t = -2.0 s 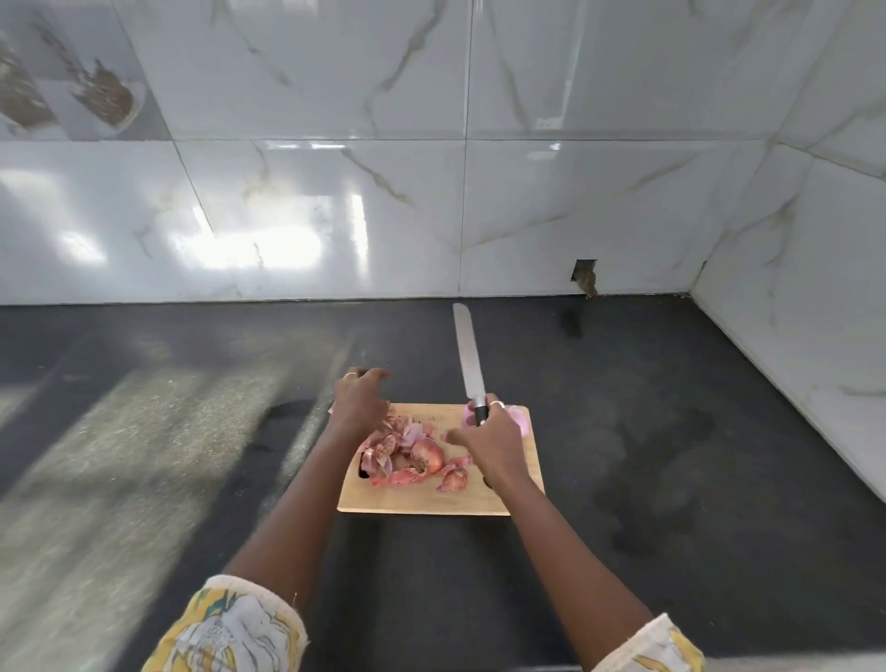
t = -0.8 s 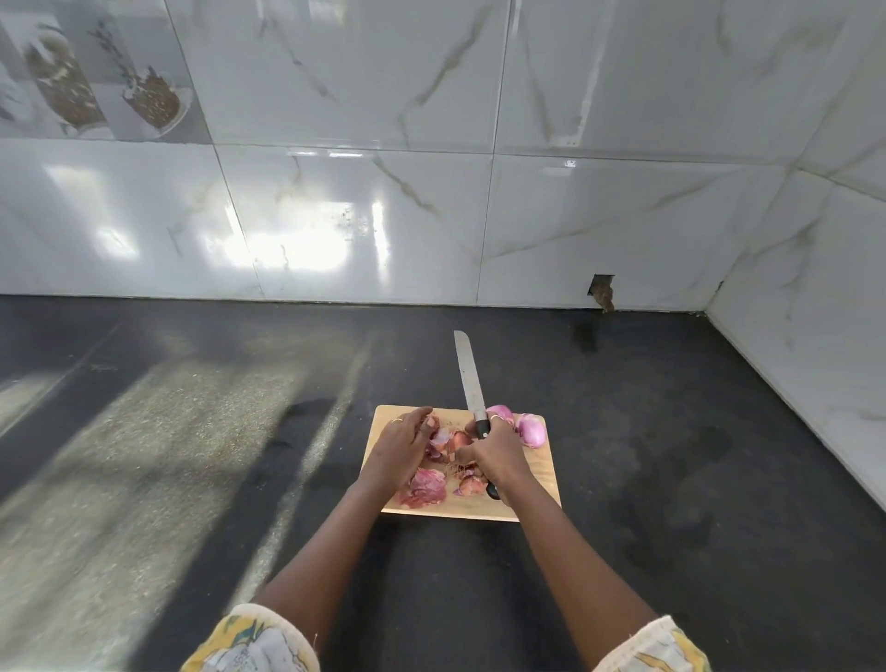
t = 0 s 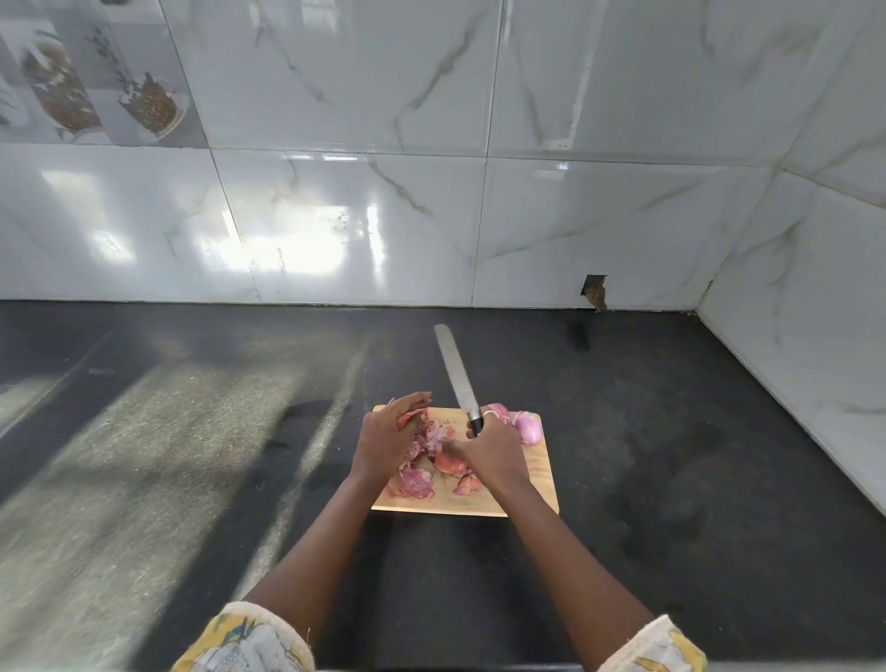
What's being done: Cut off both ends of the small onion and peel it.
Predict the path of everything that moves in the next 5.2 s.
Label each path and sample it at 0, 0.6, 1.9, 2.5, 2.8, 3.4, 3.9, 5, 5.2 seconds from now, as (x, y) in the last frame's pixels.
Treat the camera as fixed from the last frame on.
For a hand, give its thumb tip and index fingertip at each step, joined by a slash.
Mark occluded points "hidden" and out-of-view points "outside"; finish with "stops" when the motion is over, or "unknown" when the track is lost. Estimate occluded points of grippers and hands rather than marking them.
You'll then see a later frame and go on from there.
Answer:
long knife with black handle: (469, 403) (502, 397) (460, 414) (508, 416) (482, 442) (477, 439) (469, 426) (471, 427) (475, 437)
small red onion: (451, 461) (461, 422) (432, 400) (469, 438) (464, 442) (460, 432) stops
pile of onion skins: (426, 454) (442, 458) (419, 459) (393, 434) stops
left hand: (418, 415)/(428, 393) (474, 444)/(461, 394) (446, 415)/(432, 384) (475, 457)/(471, 423) (462, 441)/(467, 423) (453, 441)/(464, 443) (451, 445)/(460, 443) (455, 440)/(458, 442) (456, 434)/(459, 439)
right hand: (442, 438)/(466, 429) (456, 417)/(484, 416) (449, 454)/(453, 442) (496, 438)/(502, 446) (490, 473)/(487, 474) (479, 456)/(482, 462) (475, 446)/(471, 454) (484, 450)/(478, 445) (488, 468)/(482, 461)

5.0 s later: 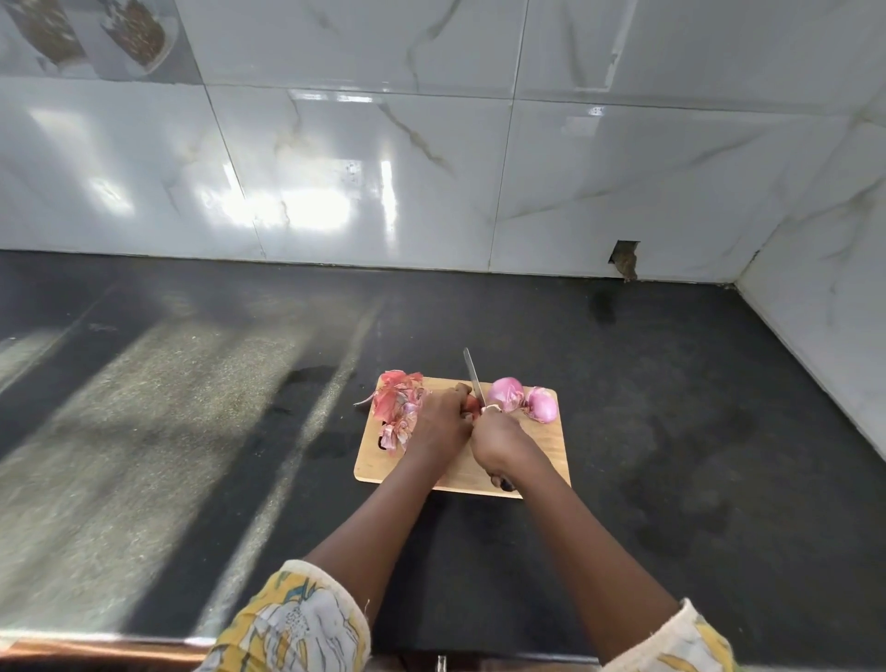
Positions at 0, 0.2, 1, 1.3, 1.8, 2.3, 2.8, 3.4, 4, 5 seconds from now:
long knife with black handle: (482, 403) (486, 414) (489, 427) (486, 407) (481, 409) (486, 448) (488, 427) (510, 371) (513, 364) (482, 376)
small red onion: (469, 405) (470, 406) (473, 408) (472, 405) (472, 404) (473, 404) (463, 397) (468, 392) (463, 391) (446, 368)
left hand: (463, 415)/(467, 418) (465, 409)/(468, 415) (469, 418)/(470, 423) (465, 416)/(474, 419) (463, 417)/(469, 422) (462, 414)/(475, 417) (460, 401)/(462, 383) (466, 403)/(475, 381) (467, 398)/(474, 381) (451, 379)/(448, 356)
right hand: (494, 429)/(488, 422) (498, 447)/(491, 438) (500, 463)/(495, 439) (487, 428)/(476, 433) (495, 447)/(485, 439) (491, 500)/(492, 463) (496, 452)/(493, 442) (482, 380)/(492, 397) (479, 383)/(490, 390) (475, 415)/(473, 412)

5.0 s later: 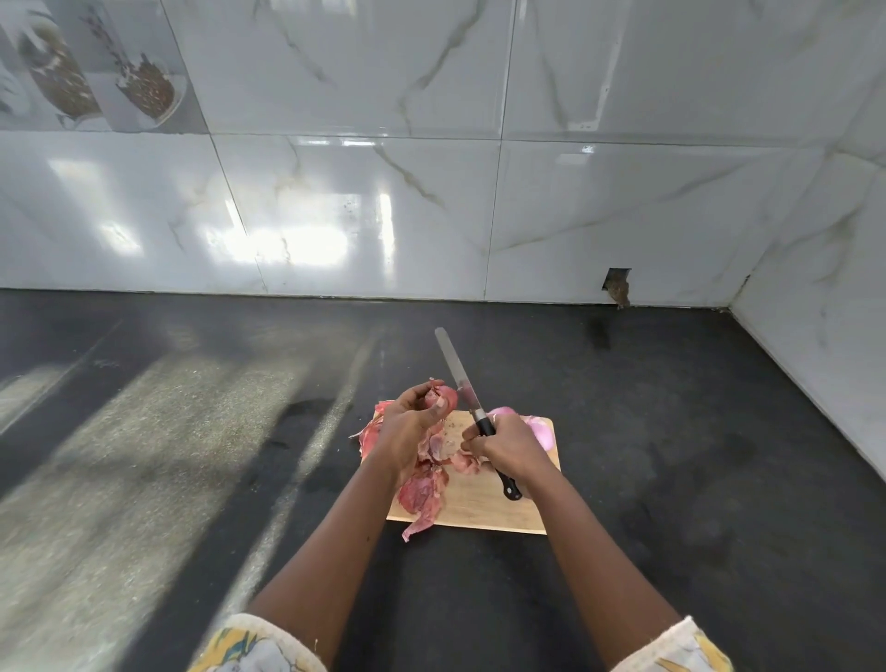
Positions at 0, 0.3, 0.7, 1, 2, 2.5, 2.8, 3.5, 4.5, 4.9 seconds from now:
long knife with black handle: (476, 406) (497, 393) (502, 408) (514, 408) (484, 449) (477, 448) (476, 439) (476, 447) (477, 444) (477, 439)
small red onion: (440, 399) (444, 399) (453, 413) (459, 428) stops
left hand: (446, 410)/(443, 387) (456, 405)/(448, 378) (466, 422)/(451, 400) (466, 445)/(466, 414) (450, 444)/(463, 448) (447, 440)/(458, 447) (447, 444)/(460, 448) (448, 441)/(459, 443) stops
right hand: (470, 446)/(468, 443) (479, 433)/(483, 430) (480, 438)/(480, 432) (496, 422)/(498, 424) (484, 461)/(483, 475) (490, 478)/(482, 472) (488, 480)/(479, 464) (473, 464)/(466, 467) (490, 479)/(482, 470) (490, 474)/(483, 462)

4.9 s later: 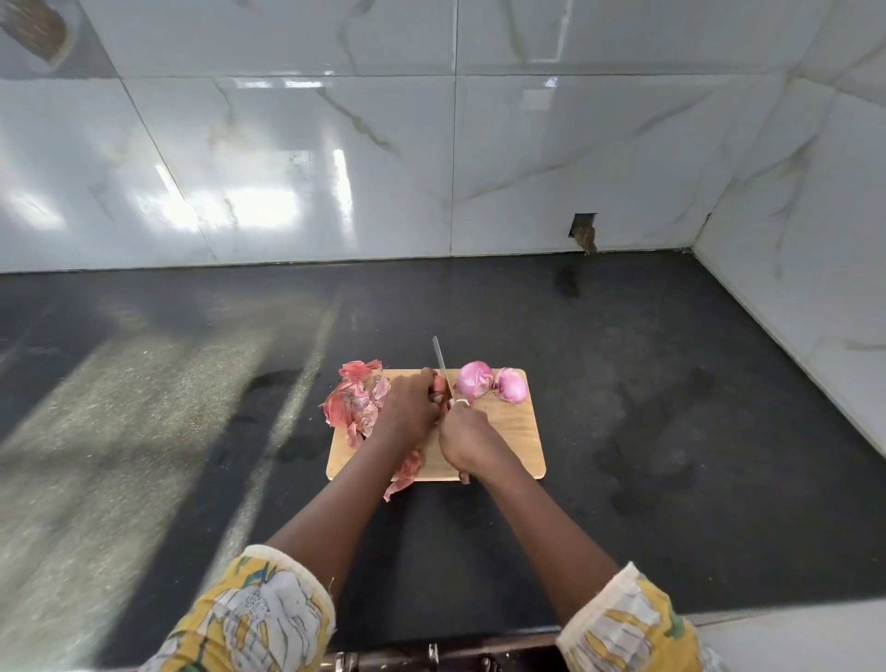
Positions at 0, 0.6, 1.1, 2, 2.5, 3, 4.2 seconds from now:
long knife with black handle: (451, 395) (452, 411) (452, 420) (479, 395) (469, 407) (468, 411) (433, 382)
small red onion: (438, 385) (436, 386) (433, 390) (424, 380) (414, 372) (410, 364) (400, 372)
left hand: (427, 397)/(434, 400) (423, 394)/(433, 394) (421, 399)/(426, 392) (420, 392)/(439, 396) (406, 367)/(412, 362) (404, 364)/(409, 358) (404, 378)/(416, 373)
right hand: (466, 428)/(458, 417) (465, 448)/(461, 425) (463, 463)/(463, 428) (479, 414)/(485, 416) (483, 425)/(491, 410) (492, 430)/(487, 415) (448, 386)/(445, 372)

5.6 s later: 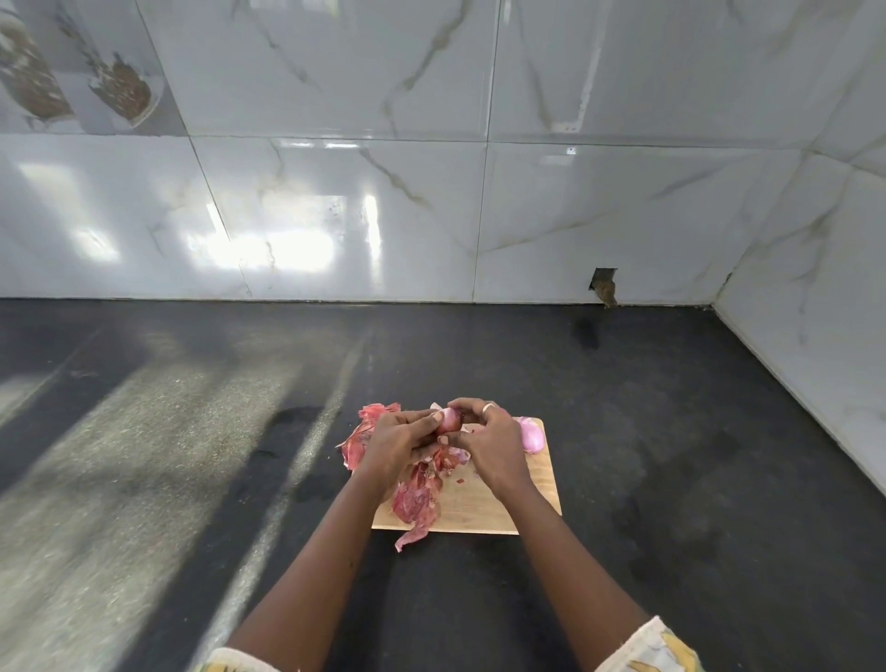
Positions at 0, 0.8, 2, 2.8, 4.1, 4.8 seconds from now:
small red onion: (447, 418) (449, 415) (463, 411) (468, 415) (463, 419) (459, 420)
left hand: (440, 420)/(452, 418) (438, 426)/(455, 428) (423, 406)/(422, 413) (425, 413)/(433, 395) (447, 424)/(447, 410) (435, 417)/(433, 421)
right hand: (441, 438)/(446, 406) (442, 431)/(459, 410) (461, 427)/(460, 405) (472, 423)/(464, 404) (452, 435)/(461, 412) (455, 434)/(447, 415)

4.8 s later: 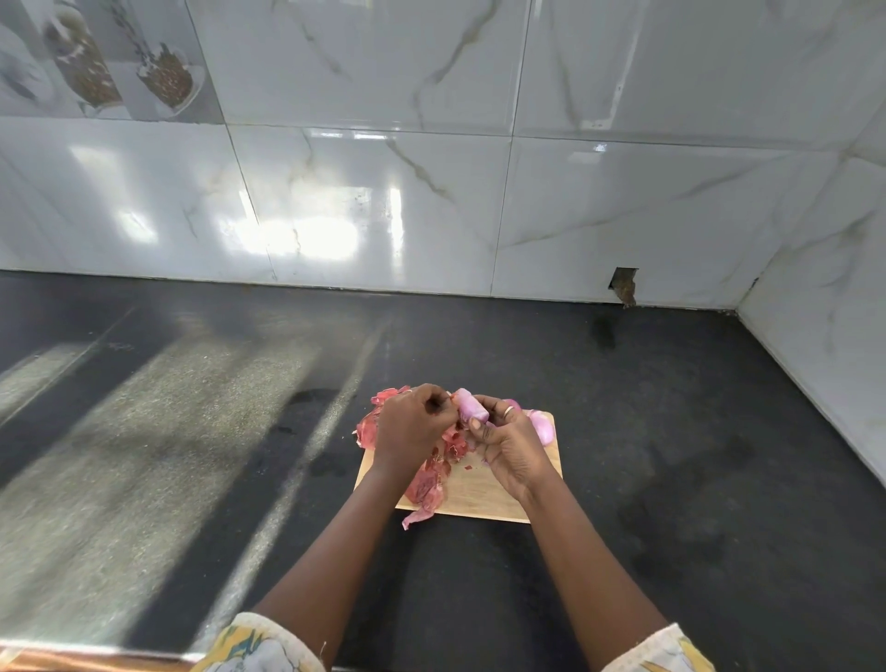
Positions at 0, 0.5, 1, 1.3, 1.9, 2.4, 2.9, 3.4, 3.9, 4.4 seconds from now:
left hand: (447, 403)/(445, 407) (467, 407)/(460, 391) (439, 405)/(446, 405) (425, 393)/(439, 400) (442, 413)/(450, 397) (460, 410)/(461, 400) (461, 408)/(462, 402) (457, 403)/(456, 406) (450, 397)/(451, 397) (441, 405)/(441, 409)

